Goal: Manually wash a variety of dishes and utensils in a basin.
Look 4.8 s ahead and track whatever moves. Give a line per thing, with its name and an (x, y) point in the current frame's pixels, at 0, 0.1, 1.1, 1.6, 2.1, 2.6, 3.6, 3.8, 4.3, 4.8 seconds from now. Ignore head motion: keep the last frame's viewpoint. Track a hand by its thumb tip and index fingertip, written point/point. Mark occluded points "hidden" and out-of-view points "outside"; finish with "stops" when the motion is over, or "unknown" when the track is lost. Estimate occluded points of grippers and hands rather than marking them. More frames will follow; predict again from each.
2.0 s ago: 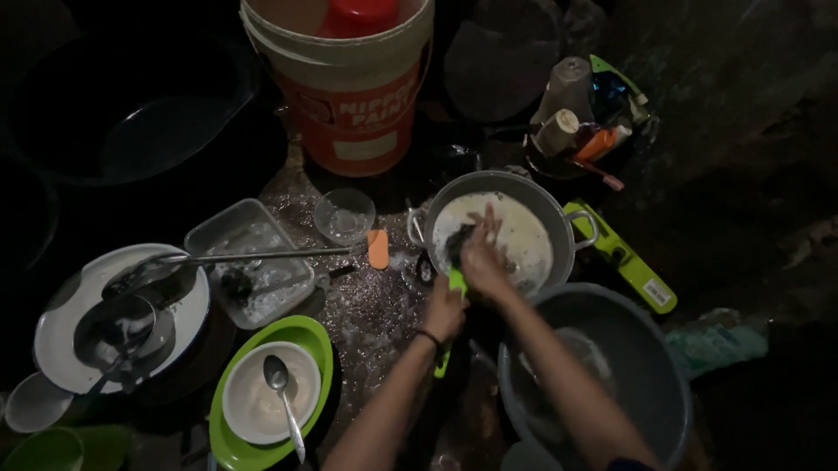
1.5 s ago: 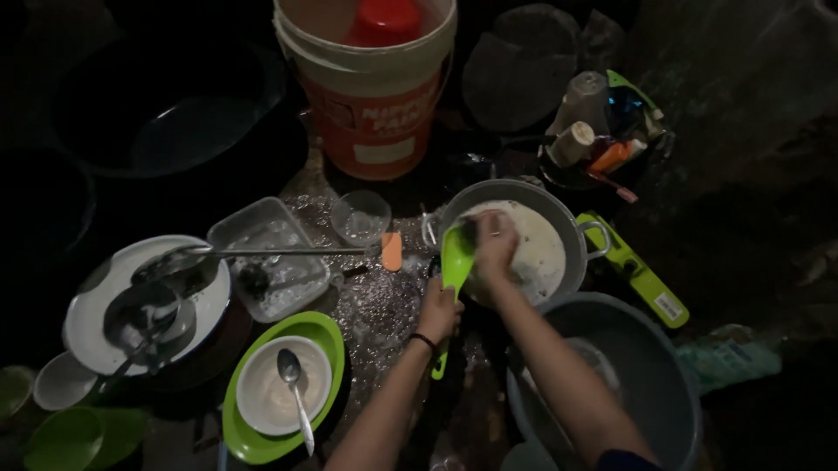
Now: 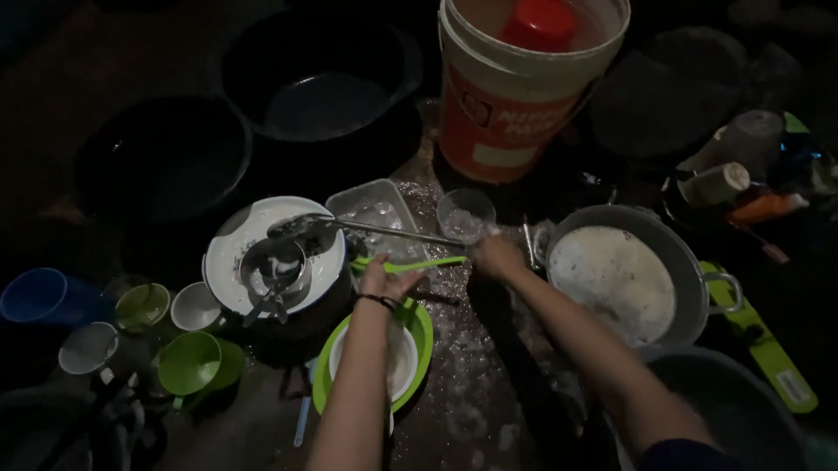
dark scouring pad: hidden hidden (626, 309) (656, 354) (686, 415) (589, 292) (515, 303) (520, 287) hidden hidden
small round clear plastic cup: (466, 215) (466, 215) (507, 291) (599, 309) (579, 299) (577, 313) (511, 289) (515, 308) (527, 295) (530, 294)
left hand: (387, 255)/(395, 261) (391, 257)/(398, 260) (485, 266)/(524, 271) (585, 280)/(621, 297) (558, 272)/(593, 287) (567, 278)/(609, 292) (491, 267)/(523, 267) (499, 276)/(536, 279) (547, 334)/(523, 265) (518, 303)/(518, 276)
right hand: (468, 248)/(478, 249) (468, 259)/(477, 253) (629, 284)/(613, 294) (648, 349)/(671, 339) (687, 411)/(689, 414) (588, 304)/(586, 277) (527, 297)/(512, 293) (540, 310)/(533, 299) (571, 261)/(534, 270) (565, 260)/(559, 276)

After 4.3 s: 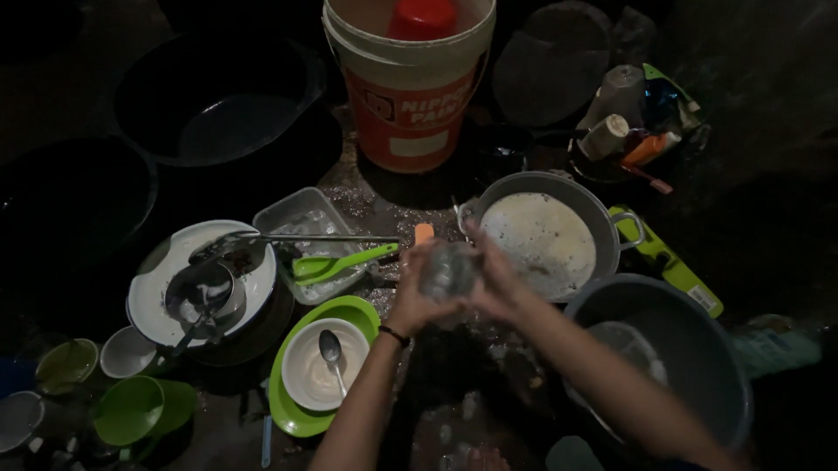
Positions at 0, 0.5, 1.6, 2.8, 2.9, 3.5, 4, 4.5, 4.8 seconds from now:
green plastic rice paddle: (340, 263) (340, 263) (340, 263) (340, 263) (340, 263) (340, 263) (340, 263) (340, 263) (331, 227)
dark scouring pad: hidden hidden (465, 265) (366, 300) (368, 304) (378, 331) (391, 291) (403, 258) hidden
small round clear plastic cup: (446, 272) (449, 270) (422, 252) (303, 246) (303, 246) (303, 246) (303, 246) (303, 246) (294, 222)
small white bowl: (325, 362) (325, 362) (325, 362) (325, 362) (325, 362) (321, 350) (401, 263) (361, 213) (354, 206)
metal spoon: (335, 362) (335, 362) (335, 362) (335, 362) (335, 362) (326, 367) (404, 282) (353, 226) (341, 211)
left hand: (465, 302)/(434, 244) (435, 280)/(433, 256) (442, 265)/(441, 270) (291, 316)/(288, 296) (278, 319)/(276, 303) (299, 329)/(297, 345) (308, 307)/(282, 303) (317, 285)/(323, 295) (308, 253)/(316, 262)
right hand: (475, 231)/(448, 247) (475, 232)/(474, 249) (460, 247)/(433, 252) (359, 285)/(348, 291) (354, 316)/(351, 311) (363, 322)/(365, 310) (441, 261)/(452, 252) (398, 246)/(407, 241) (387, 240)/(390, 239)

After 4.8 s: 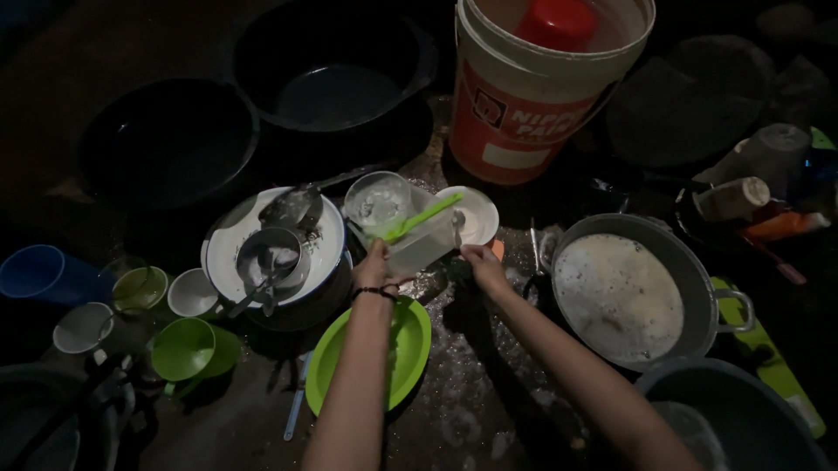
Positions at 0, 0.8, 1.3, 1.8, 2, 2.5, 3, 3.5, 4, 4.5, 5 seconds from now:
green plastic rice paddle: (414, 220) (461, 239) (432, 312) stops
dark scouring pad: hidden hidden hidden (587, 281) (595, 304) (474, 227) (470, 280) (467, 281) (478, 271) (468, 274) (456, 300)
small round clear plastic cup: (378, 204) (408, 221) (406, 237) (403, 254) stops
rectangular clear plastic container: (402, 225) (392, 248) (435, 192) (477, 204) (488, 219) (506, 245) (500, 235) (493, 233) (489, 235) (481, 236) (454, 240)
left hand: (385, 239)/(389, 249) (439, 261)/(430, 269) (487, 252)/(428, 222) (446, 271)/(420, 232) (451, 274)/(429, 234) (470, 292)/(452, 246) (450, 294)/(451, 234) (450, 273)/(447, 232) (440, 263)/(439, 224) (447, 266)/(399, 236) (430, 267)/(429, 264)
right hand: (464, 246)/(466, 245) (446, 304)/(437, 306) (462, 260)/(457, 256) (594, 261)/(602, 266) (581, 302)/(601, 286) (472, 238)/(478, 210) (468, 283)/(470, 257) (465, 291)/(461, 272) (459, 295)/(459, 279) (468, 296)/(457, 285) (472, 304)/(461, 295)

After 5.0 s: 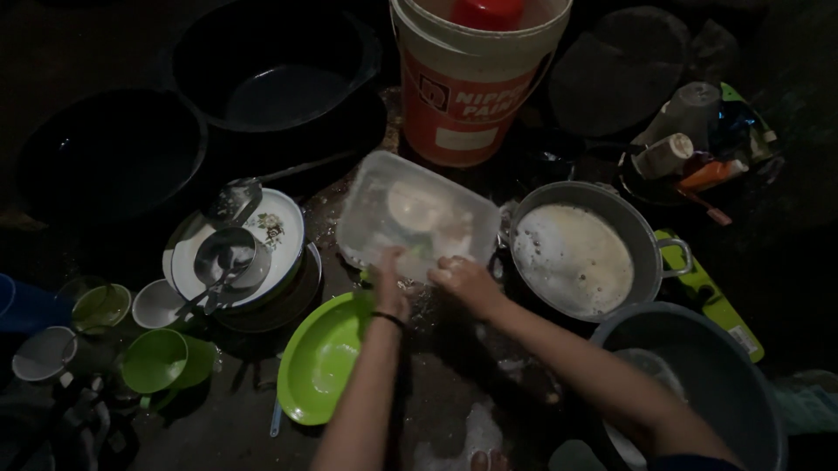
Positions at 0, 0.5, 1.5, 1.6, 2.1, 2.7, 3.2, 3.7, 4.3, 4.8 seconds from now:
dark scouring pad: (426, 279) (417, 307) (440, 260) (440, 271) (431, 301) (531, 232) (544, 246) (450, 233) (436, 237) (482, 205)
rectangular clear plastic container: (418, 222) (413, 219) (430, 246) (432, 251) (439, 255) (468, 268) (463, 294) (461, 296) (472, 267) (451, 270)
left hand: (397, 251)/(397, 249) (397, 250)/(385, 251) (373, 258)/(367, 250) (375, 260)/(365, 248) (376, 259)/(392, 248) (410, 231)/(431, 239) (459, 251)/(455, 260) (446, 256)/(441, 271) (417, 233)/(425, 261) (378, 239)/(391, 272)
right hand: (442, 282)/(431, 275) (417, 316)/(408, 291) (432, 291)/(434, 283) (437, 296)/(438, 286) (435, 323)/(419, 300) (545, 208)/(547, 234) (548, 227)/(539, 217) (461, 233)/(447, 220) (445, 244)/(437, 229) (488, 215)/(486, 198)

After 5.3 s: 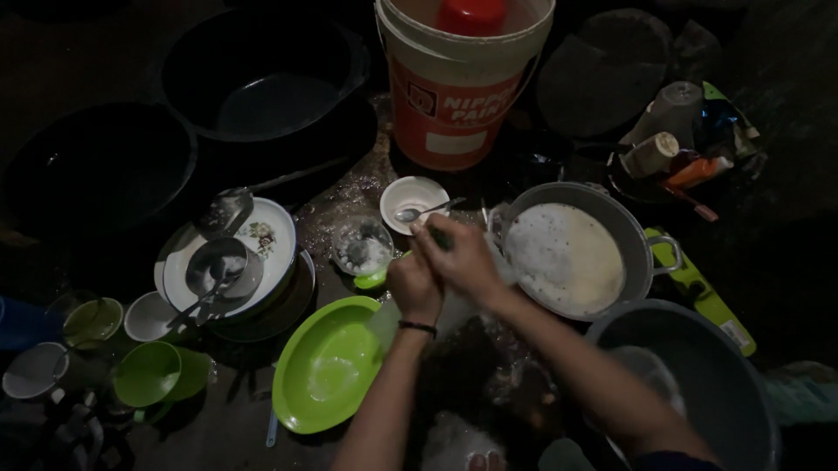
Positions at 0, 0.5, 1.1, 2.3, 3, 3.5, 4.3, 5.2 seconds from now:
dark scouring pad: (441, 238) (407, 267) (426, 278) hidden (436, 239) (492, 234) (545, 164) (551, 153)
rectangular clear plastic container: (443, 290) (437, 256) (389, 246) (396, 217) (370, 175) stops
left hand: (424, 238)/(429, 264) (360, 246)/(370, 247) (312, 258)/(324, 238) (320, 274)/(313, 261) (351, 283)/(342, 270) (450, 270)/(448, 260) (506, 200)/(509, 188) (507, 194)/(493, 189)
right hand: (415, 231)/(418, 231) (405, 271)/(394, 240) (425, 292)/(420, 255) (424, 230)/(434, 220) (438, 220)/(434, 236) (479, 234)/(486, 242) (553, 174)/(547, 153) (546, 155)/(552, 140)

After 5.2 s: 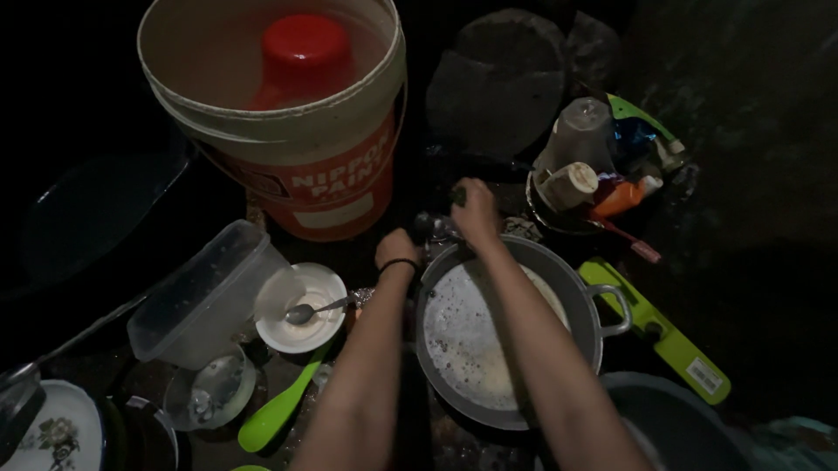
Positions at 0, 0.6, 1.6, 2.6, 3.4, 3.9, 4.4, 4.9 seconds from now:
dark scouring pad: (458, 196) (447, 222) hidden hidden hidden (373, 386) (215, 407) (253, 341)
clear glass bowl: (432, 232) (409, 252) (286, 428) outside stops
small gold utensil: hidden hidden hidden (383, 415) (370, 441) (296, 431) (187, 425) (215, 383)
left hand: (422, 250)/(406, 244) (381, 262)/(372, 265) (285, 360)/(279, 355) (384, 426)/(371, 415) outside/(338, 463) (274, 428)/(268, 425) (205, 417)/(187, 406) (195, 406)/(185, 405)
right hand: (453, 199)/(455, 179) (446, 233)/(449, 213) (356, 344)/(359, 326) (426, 369)/(421, 350) (413, 343)/(413, 327) (372, 403)/(370, 373) (201, 442)/(203, 378) (241, 379)/(261, 339)

